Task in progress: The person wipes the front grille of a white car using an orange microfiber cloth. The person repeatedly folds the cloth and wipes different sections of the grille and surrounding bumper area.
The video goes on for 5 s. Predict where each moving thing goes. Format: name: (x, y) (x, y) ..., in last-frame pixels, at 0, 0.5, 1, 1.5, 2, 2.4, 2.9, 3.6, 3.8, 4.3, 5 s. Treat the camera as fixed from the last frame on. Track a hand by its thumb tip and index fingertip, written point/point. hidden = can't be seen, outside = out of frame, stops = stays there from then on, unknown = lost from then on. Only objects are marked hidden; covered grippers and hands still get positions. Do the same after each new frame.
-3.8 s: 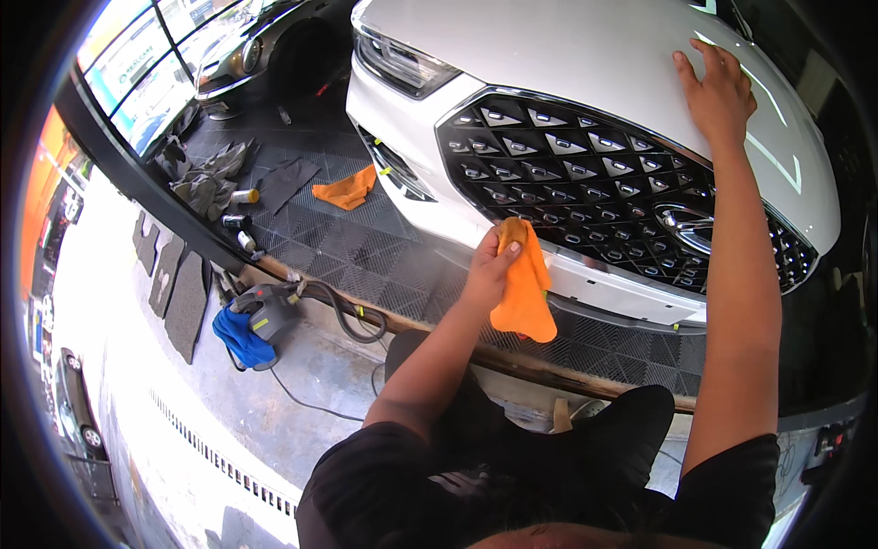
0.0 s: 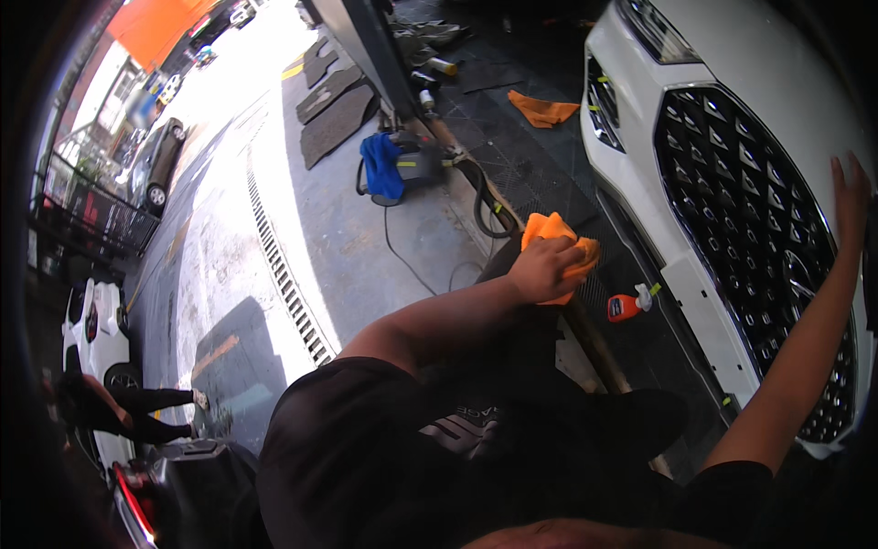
orange microfiber cloth: (560, 253) (655, 162) (674, 139) (662, 154) (709, 138) (658, 201) (664, 163) (663, 154) (676, 138) (689, 149) (683, 137)
left hand: (578, 281)/(578, 255) (679, 115)/(677, 81) (693, 116)/(698, 86) (679, 109)/(684, 84) (714, 139)/(726, 112) (661, 148)/(659, 122) (666, 116)/(667, 95) (676, 111)/(666, 101) (696, 91)/(689, 90) stops
right hand: (816, 129)/(834, 123) (838, 169)/(851, 168) (848, 175)/(859, 180) (843, 173)/(853, 178) (845, 173)/(856, 179) (842, 174)/(852, 180) (846, 174)/(859, 175) stops

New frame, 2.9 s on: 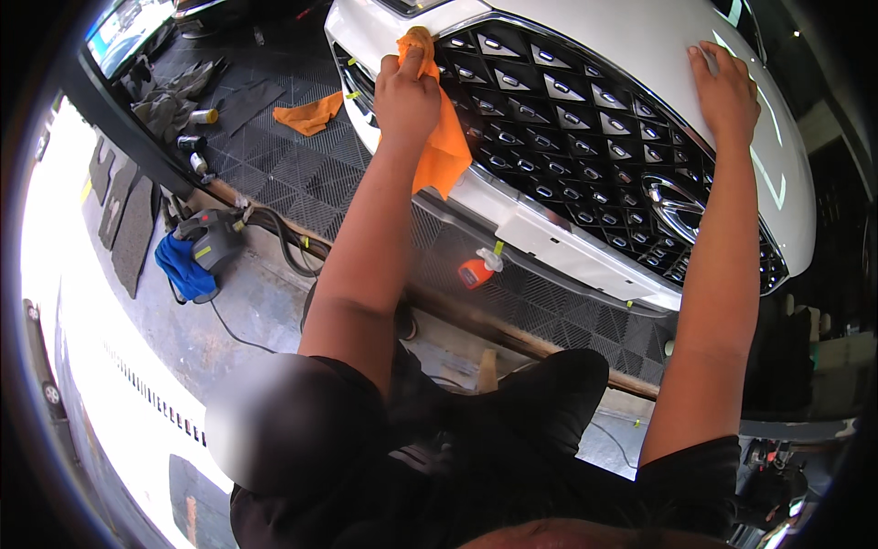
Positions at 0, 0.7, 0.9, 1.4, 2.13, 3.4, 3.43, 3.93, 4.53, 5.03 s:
orange microfiber cloth: (440, 130) (436, 121) (444, 98) (465, 102) (454, 90) (428, 115) (416, 118) (422, 105) (400, 103) (432, 114)
left hand: (425, 76)/(419, 49) (436, 64)/(421, 57) (454, 31)/(446, 32) (471, 25)/(460, 26) (464, 27)/(453, 30) (459, 33)/(440, 41) (455, 33)/(437, 41) (460, 29)/(439, 36) (427, 38)/(414, 30) (441, 51)/(450, 34)

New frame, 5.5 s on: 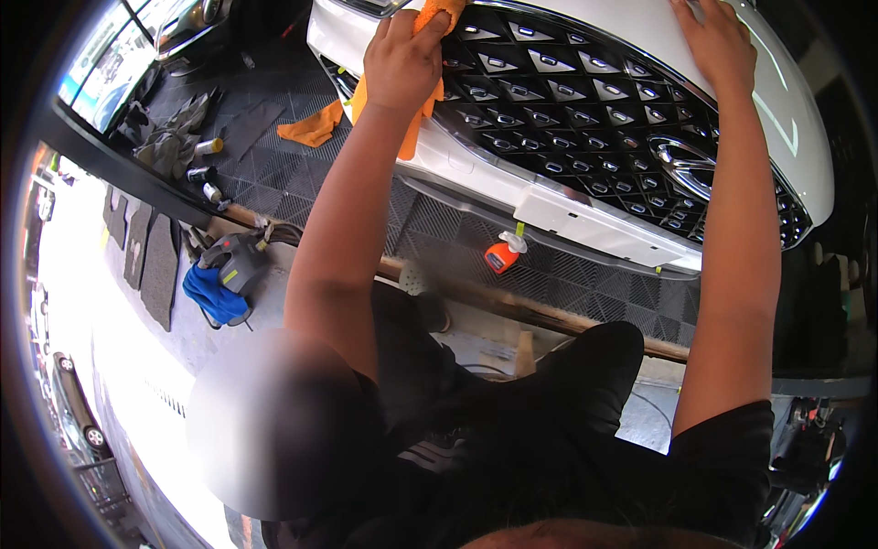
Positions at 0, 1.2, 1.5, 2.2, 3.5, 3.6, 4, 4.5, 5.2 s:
orange microfiber cloth: (418, 85) (413, 87) (408, 98) (413, 88) (417, 117) (418, 113) (412, 103) (412, 97) (423, 92)
left hand: (428, 42)/(441, 20) (437, 45)/(432, 33) (450, 42)/(447, 29) (417, 29)/(415, 17) (464, 42)/(457, 23) (470, 43)/(466, 22) (468, 40)/(468, 18) (484, 36)/(487, 17) (430, 56)/(430, 37)

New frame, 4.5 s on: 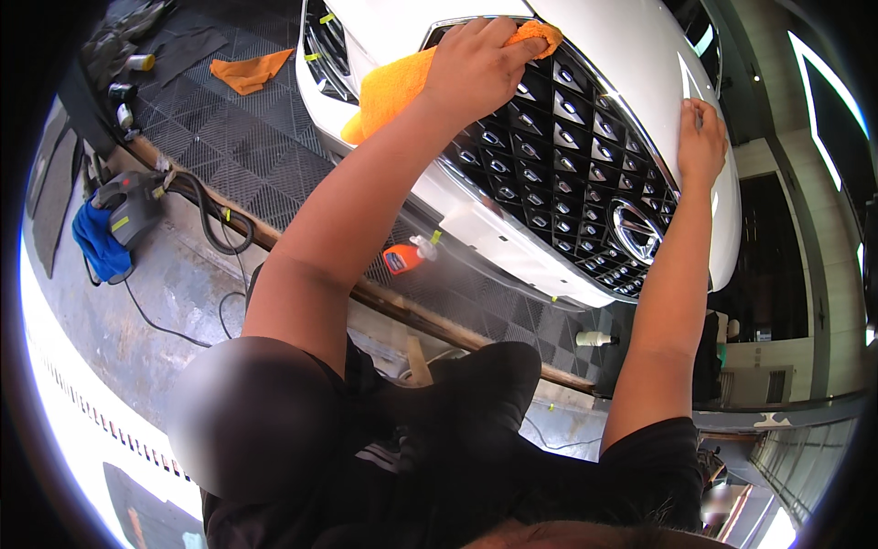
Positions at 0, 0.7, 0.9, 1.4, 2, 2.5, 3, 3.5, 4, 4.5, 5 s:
orange microfiber cloth: (416, 80) (424, 79) (400, 93) (390, 112) (421, 84) (426, 89) (414, 87) (413, 89) (385, 131) (445, 96) (472, 221)
left hand: (518, 55)/(534, 42) (449, 47)/(462, 30) (419, 55)/(430, 37) (406, 78)/(417, 62) (512, 57)/(513, 39) (490, 49)/(488, 32) (454, 50)/(458, 32) (514, 70)/(533, 51) (392, 78)/(392, 63) (467, 108)/(459, 72) (450, 157)/(493, 141)

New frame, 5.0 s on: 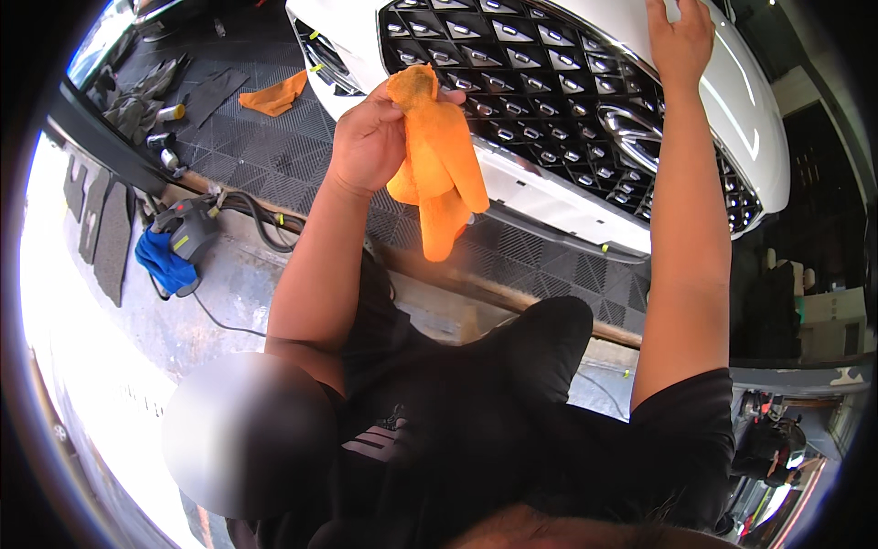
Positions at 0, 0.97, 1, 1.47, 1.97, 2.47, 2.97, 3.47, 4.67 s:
orange microfiber cloth: (434, 154) (424, 309) (424, 311) (427, 302) (403, 198) (397, 132) (390, 143) (402, 160) (406, 128)
left hand: (394, 104)/(432, 81) (435, 292)/(432, 299) (436, 292)/(434, 298) (418, 278)/(423, 279) (385, 151)/(394, 133) (432, 137)/(412, 98) (438, 126)/(417, 100) (456, 146)/(434, 120) (447, 96)/(446, 79)
right hand: outside (622, 521)/(626, 525) (619, 528)/(621, 534) (597, 535)/(599, 544) unknown

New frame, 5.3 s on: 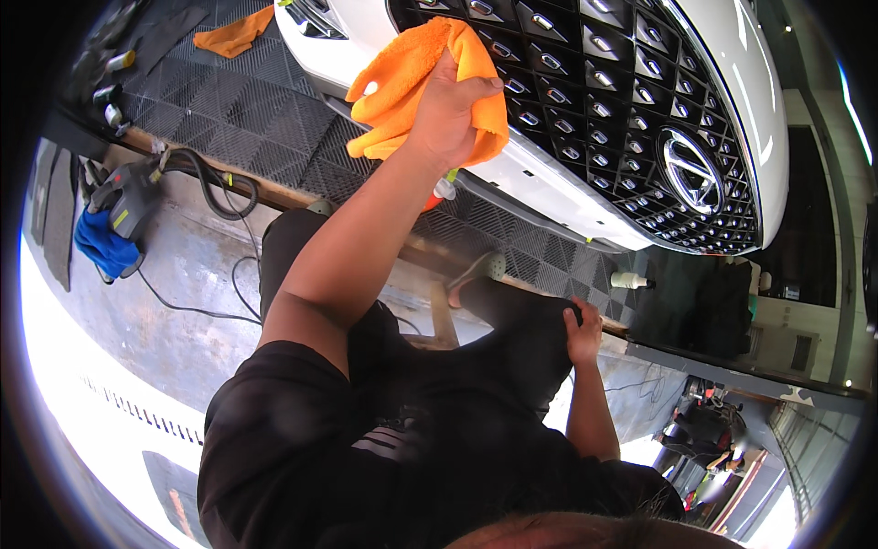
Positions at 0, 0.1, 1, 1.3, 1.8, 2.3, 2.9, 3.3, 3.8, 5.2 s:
orange microfiber cloth: (420, 85) (413, 89) (412, 87) (412, 81) (406, 100) (432, 114) (445, 146) (374, 84) (424, 122) (445, 182)
left hand: (494, 84)/(488, 55) (491, 111)/(488, 82) (505, 88)/(447, 38) (449, 76)/(436, 28) (466, 111)/(437, 67) (443, 92)/(452, 48) (416, 79)/(422, 52) (385, 59)/(383, 37) (422, 53)/(420, 20) (430, 147)/(481, 133)
right hand: (567, 312)/(575, 299) (565, 310)/(572, 297) (564, 308)/(572, 295) (565, 310)/(573, 297) (564, 309)/(572, 297) (562, 309)/(571, 298) (552, 307)/(562, 295) (560, 311)/(570, 300) (563, 312)/(572, 299) (476, 201)/(489, 144)

